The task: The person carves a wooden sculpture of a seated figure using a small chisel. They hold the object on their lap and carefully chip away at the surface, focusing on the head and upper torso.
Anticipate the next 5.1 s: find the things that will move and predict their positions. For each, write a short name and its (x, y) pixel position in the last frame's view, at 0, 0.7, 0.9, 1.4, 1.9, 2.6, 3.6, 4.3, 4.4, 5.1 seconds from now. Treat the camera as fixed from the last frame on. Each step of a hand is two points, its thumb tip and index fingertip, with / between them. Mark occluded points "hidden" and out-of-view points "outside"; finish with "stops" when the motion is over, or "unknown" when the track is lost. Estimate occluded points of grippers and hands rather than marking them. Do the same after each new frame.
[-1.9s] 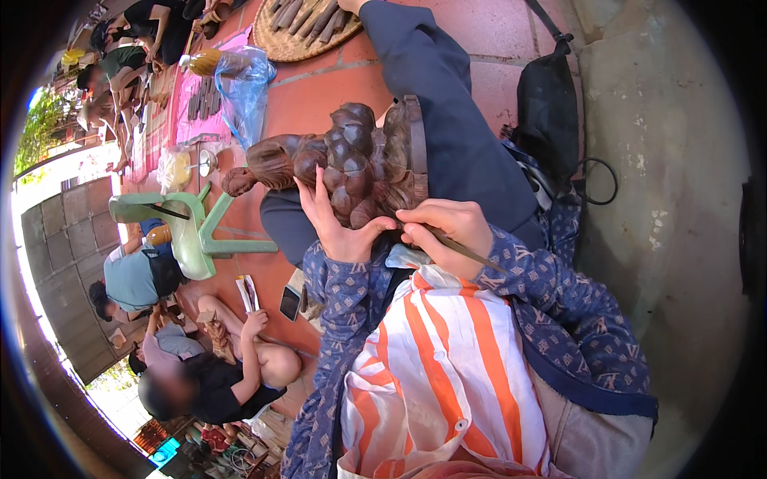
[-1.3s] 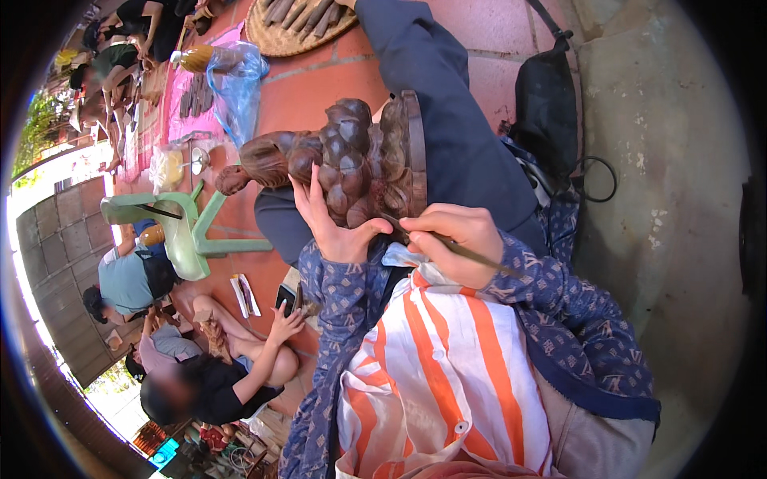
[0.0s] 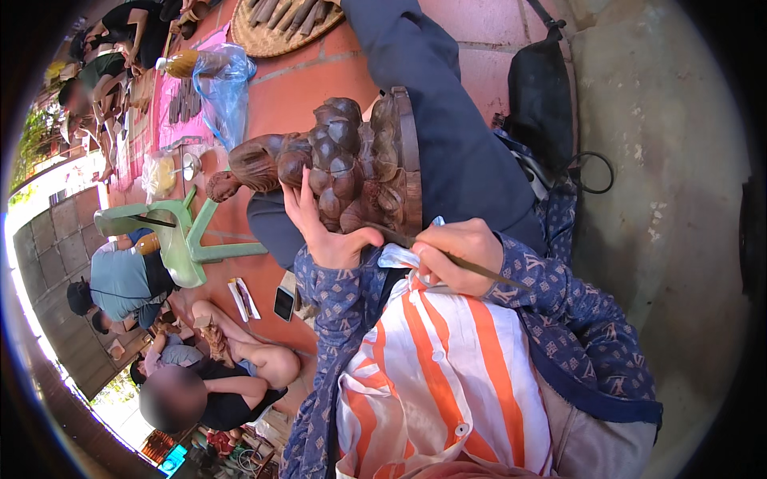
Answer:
dark wooden Buddha statue: hidden (330, 162) (344, 159) (360, 146) (360, 137) (360, 137) (360, 137) (360, 137) (360, 137) (339, 161)
flat metal chisel: (443, 255) (445, 259) (459, 248) (458, 213) (470, 179) (469, 179) (476, 172) (471, 183) (473, 186) (446, 239)
green plastic chair: (175, 237) (175, 237) (175, 237) (175, 237) (173, 300) (175, 292) (170, 264) (178, 249) stops
right hand: (420, 247)/(420, 252) (413, 241)/(414, 247) (427, 236)/(427, 244) (447, 206)/(446, 218) (460, 169)/(459, 180) (454, 167)/(455, 178) (462, 161)/(461, 172) (459, 178)/(454, 186) (460, 179)/(455, 187) (408, 223)/(415, 223)

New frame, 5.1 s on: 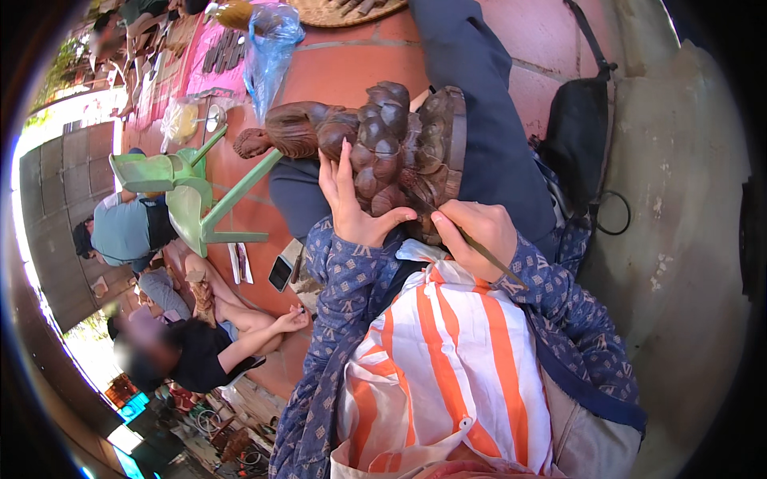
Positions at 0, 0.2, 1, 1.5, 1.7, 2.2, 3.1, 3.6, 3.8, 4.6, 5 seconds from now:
right hand: (439, 220)/(444, 221) (444, 233)/(447, 238) (439, 226)/(441, 233) (443, 229)/(444, 235) (431, 232)/(443, 240) (438, 233)/(438, 243) (433, 219)/(439, 225) (434, 236)/(444, 239) (436, 220)/(445, 226) (437, 240)/(444, 242) (432, 212)/(436, 211)

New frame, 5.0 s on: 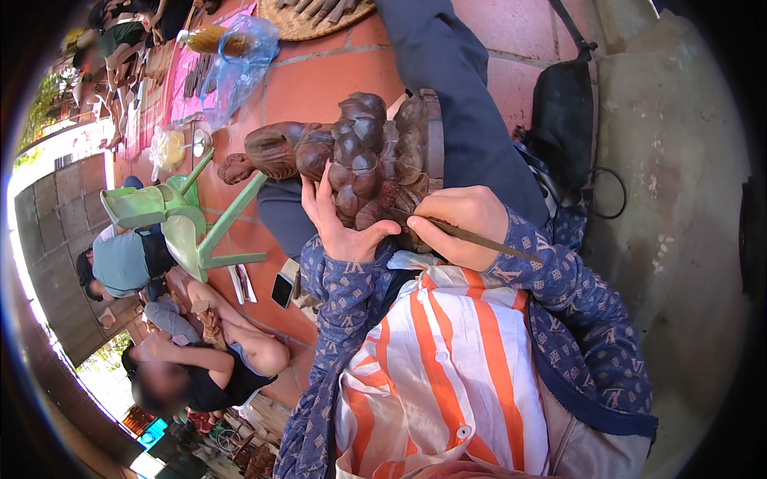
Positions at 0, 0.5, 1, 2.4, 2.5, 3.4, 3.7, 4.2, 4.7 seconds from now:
flat metal chisel: (470, 237) (459, 229) (467, 239) (465, 263) (464, 253) (466, 242) (453, 244) (440, 257) (451, 264)
left hand: (408, 230)/(324, 165) (410, 224)/(325, 165) (412, 232)/(327, 167) (410, 241)/(325, 165) (412, 239)/(327, 166) (413, 237)/(326, 165) (413, 237)/(326, 164) (410, 235)/(326, 165) (409, 249)/(327, 166)
right hand: (418, 221)/(422, 219) (408, 211)/(417, 212) (421, 226)/(418, 223) (419, 252)/(427, 260) (420, 233)/(419, 233) (419, 219)/(417, 218) (415, 234)/(413, 232) (413, 246)/(405, 235) (421, 260)/(434, 259)

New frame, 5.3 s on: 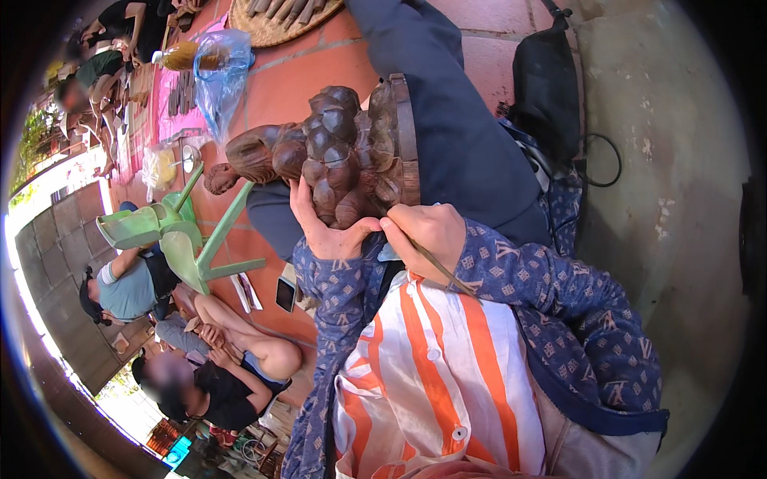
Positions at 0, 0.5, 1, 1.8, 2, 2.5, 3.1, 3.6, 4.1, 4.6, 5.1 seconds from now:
dark wooden Buddha statue: (325, 153) (324, 153) (325, 156) (326, 152) (326, 153) (324, 162) (338, 154) (342, 156) (351, 151) (333, 159) (316, 156)
flat metal chisel: (425, 254) (421, 251) (430, 266) (430, 254) (445, 260) (490, 150) (428, 67) (435, 57) (447, 61) (457, 64) (469, 153)
left hand: (384, 230)/(298, 176) (383, 239)/(296, 175) (384, 241)/(299, 175) (382, 237)/(300, 174) (381, 240)/(303, 174) (245, 207)/(226, 196) (223, 164)/(237, 148) (236, 142)/(249, 145) (247, 131)/(259, 151) (249, 152)/(232, 156) (348, 186)/(301, 144)
right hand: (388, 223)/(403, 233) (392, 231)/(408, 241) (393, 242)/(400, 248) (389, 227)/(402, 230) (398, 237)/(410, 240) (472, 130)/(456, 144) (417, 45)/(393, 65) (416, 34)/(397, 53) (427, 41)/(411, 55) (431, 38)/(414, 38) (430, 143)/(416, 145)

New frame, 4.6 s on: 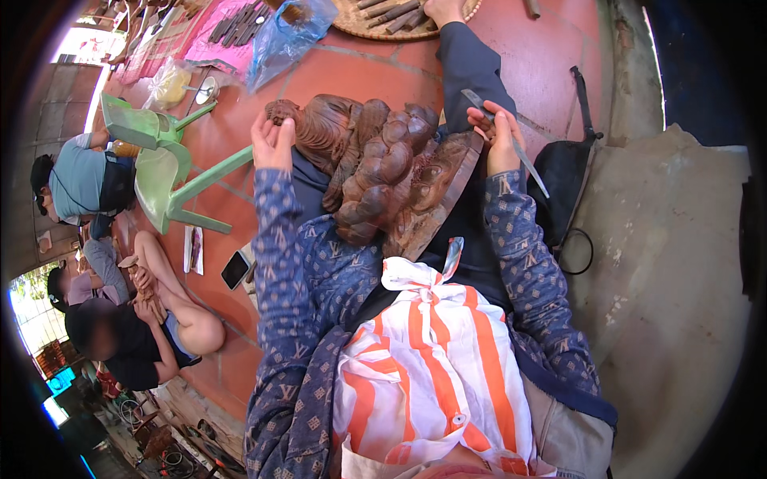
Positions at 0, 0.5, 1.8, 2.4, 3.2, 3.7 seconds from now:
flat metal chisel: (508, 139) (520, 212) (472, 209) (475, 210) (474, 195) (475, 193)
left hand: (289, 117)/(263, 113) (389, 195)/(375, 138) (509, 220)/(540, 203) (516, 235)/(554, 208) (518, 211)/(552, 186) (521, 208)/(549, 181)
right hand: (502, 110)/(485, 102) (496, 192)/(481, 189) (419, 202)/(429, 180) (434, 201)/(432, 186) (437, 188)/(426, 178) (442, 188)/(428, 178)

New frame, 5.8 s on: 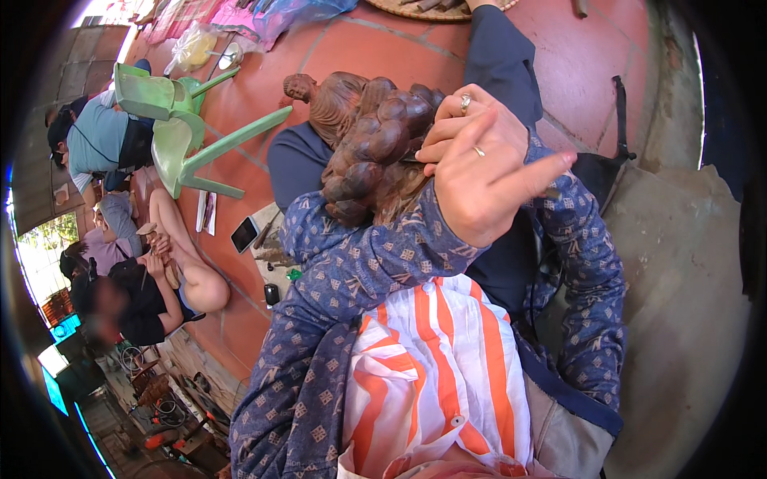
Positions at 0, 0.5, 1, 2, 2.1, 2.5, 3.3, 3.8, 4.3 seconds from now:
flat metal chisel: (479, 175) (482, 170) (496, 211) (478, 223) (488, 203) (463, 215) (462, 223) (495, 205) (465, 215)
left hand: (520, 197)/(557, 161) (534, 189)/(565, 160) (395, 186)/(397, 129) (396, 160)/(403, 118) (393, 156)/(394, 113) (394, 172)/(385, 112) (396, 165)/(396, 113) (402, 150)/(393, 111) (401, 164)/(397, 108)
right hand: (440, 167)/(427, 155) (440, 169)/(428, 149) (457, 191)/(451, 178) (441, 194)/(433, 180) (450, 183)/(447, 163) (439, 191)/(430, 182) (428, 194)/(424, 182) (448, 189)/(447, 175) (443, 191)/(433, 185)

